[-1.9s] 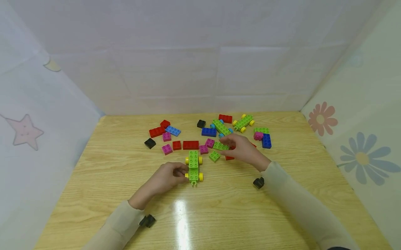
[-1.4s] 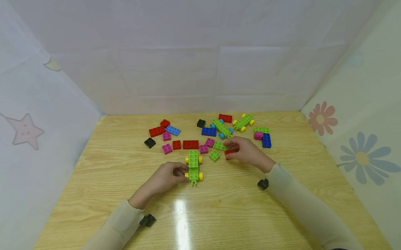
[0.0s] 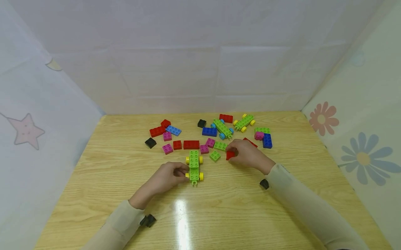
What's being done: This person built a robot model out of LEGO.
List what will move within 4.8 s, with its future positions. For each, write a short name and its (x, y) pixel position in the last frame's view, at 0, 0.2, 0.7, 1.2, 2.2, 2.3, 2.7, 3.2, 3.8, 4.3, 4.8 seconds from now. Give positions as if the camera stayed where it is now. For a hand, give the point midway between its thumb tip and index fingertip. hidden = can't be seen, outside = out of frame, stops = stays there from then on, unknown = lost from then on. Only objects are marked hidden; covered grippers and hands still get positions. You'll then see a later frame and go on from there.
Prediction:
small red square brick: (231, 155) (231, 154) (229, 152) (221, 148) (201, 147) (200, 148) (195, 150) stops
right hand: (222, 157) (223, 157) (220, 153) (213, 149) (192, 148) (191, 149) (187, 151) stops

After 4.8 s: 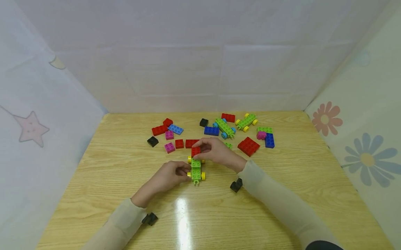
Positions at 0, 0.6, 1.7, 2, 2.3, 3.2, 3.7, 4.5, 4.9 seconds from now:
green wheeled base with yellow wheels and green brick: (196, 168) (196, 168) (193, 167) (189, 166) (183, 165) (177, 164) stops
small red square brick: (195, 151) (196, 152) (193, 152) (188, 151) (183, 149) (176, 148) stops
left hand: (186, 175) (186, 174) (184, 174) (179, 173) (173, 172) (167, 169) (166, 161) (194, 156) (208, 144)
right hand: (188, 153) (189, 152) (197, 146) (201, 145) (204, 145) (205, 147) (213, 143) (238, 124) (241, 122)

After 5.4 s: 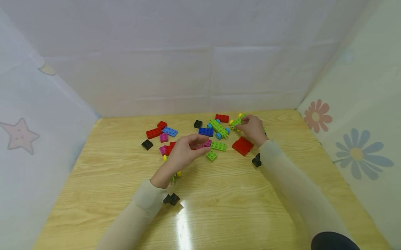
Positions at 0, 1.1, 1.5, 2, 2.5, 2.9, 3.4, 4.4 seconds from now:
green wheeled base with yellow wheels: (239, 122) (238, 121) (238, 122) (237, 127) (235, 130) (230, 133) (220, 146) (208, 174)
left hand: (205, 144) (207, 148) (208, 149) (218, 145) (221, 135) (221, 137) (211, 153) (199, 182)
right hand: (233, 123) (234, 125) (233, 127) (233, 131) (232, 135) (228, 140) (219, 154) (208, 182)

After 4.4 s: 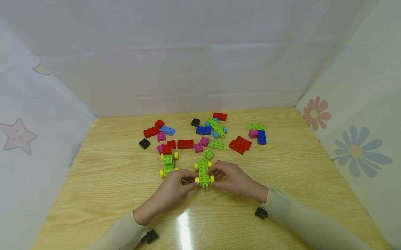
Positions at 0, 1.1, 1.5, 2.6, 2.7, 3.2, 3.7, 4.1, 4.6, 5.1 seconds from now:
green wheeled base with yellow wheels: (204, 173) (203, 167) stops
left hand: (195, 181) (195, 175) stops
right hand: (204, 181) (203, 174) (202, 172) (202, 169) (203, 167) (206, 156) (207, 146) (202, 138) (198, 137) (197, 139)

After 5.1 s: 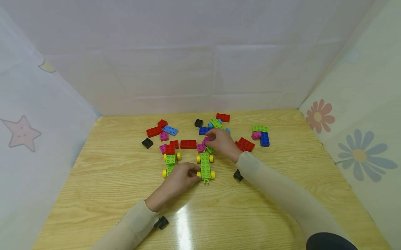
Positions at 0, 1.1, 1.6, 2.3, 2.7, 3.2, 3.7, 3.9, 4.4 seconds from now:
small pink square brick: (207, 141) (207, 139) (210, 135) (212, 141) (211, 146) (209, 153) (207, 156) stops
right hand: (200, 139) (200, 138) (202, 135) (204, 141) (203, 147) (201, 153) (199, 156) (199, 157) (198, 159)

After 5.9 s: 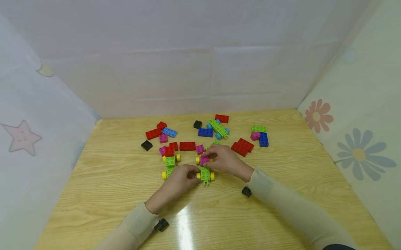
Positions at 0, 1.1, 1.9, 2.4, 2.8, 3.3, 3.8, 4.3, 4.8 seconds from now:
right hand: (197, 162) (200, 160) (200, 157) (202, 154) (205, 153) (213, 149) (217, 146) (215, 145) (213, 147)

